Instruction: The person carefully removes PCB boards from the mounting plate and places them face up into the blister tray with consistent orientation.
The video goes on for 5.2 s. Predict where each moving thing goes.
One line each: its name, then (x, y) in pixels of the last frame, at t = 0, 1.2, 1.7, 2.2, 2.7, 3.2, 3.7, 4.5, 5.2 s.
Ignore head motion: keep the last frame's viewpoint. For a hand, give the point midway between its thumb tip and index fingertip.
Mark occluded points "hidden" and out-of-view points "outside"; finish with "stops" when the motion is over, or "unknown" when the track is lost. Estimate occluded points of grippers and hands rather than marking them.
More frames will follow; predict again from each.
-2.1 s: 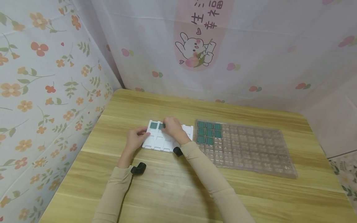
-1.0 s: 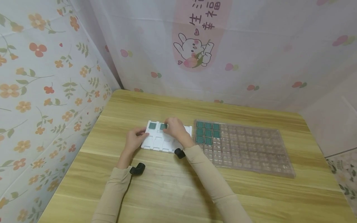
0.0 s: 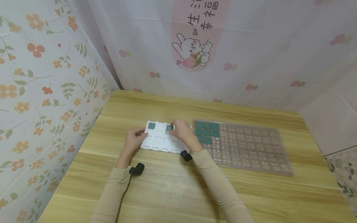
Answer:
small green square PCB board: (170, 128) (177, 128) (183, 129) (188, 130) (197, 132) (206, 135) (214, 138) (216, 141) (216, 140)
right hand: (172, 129) (179, 129) (185, 130) (190, 132) (199, 134) (208, 137) (218, 139) stops

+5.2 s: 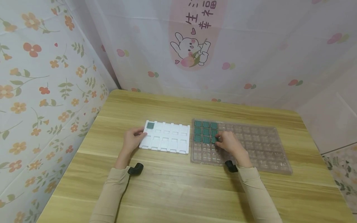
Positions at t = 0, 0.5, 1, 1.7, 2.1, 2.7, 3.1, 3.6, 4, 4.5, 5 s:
right hand: (218, 141) (218, 141) (218, 141) (217, 140) (212, 138) (202, 135) (196, 133) (188, 132) (182, 131) (176, 128) (168, 128)

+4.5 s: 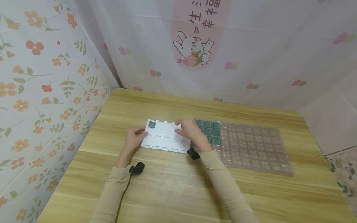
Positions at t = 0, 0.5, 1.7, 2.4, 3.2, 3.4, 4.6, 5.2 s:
small green square PCB board: (152, 125) (152, 125) (152, 125) (151, 124) (152, 124) (152, 124) (160, 126) (166, 127)
right hand: (177, 128) (170, 127) (155, 126) (155, 127) (155, 127) (156, 127) (163, 126) (168, 127)

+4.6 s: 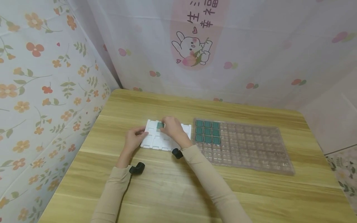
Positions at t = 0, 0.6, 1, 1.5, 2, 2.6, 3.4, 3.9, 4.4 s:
small green square PCB board: (160, 126) (165, 127) (170, 128) (176, 131) (185, 132) (197, 135) (205, 143) (207, 146) (208, 147)
right hand: (163, 126) (168, 127) (173, 129) (178, 131) (187, 133) (199, 137) (210, 145) (211, 147) (211, 148)

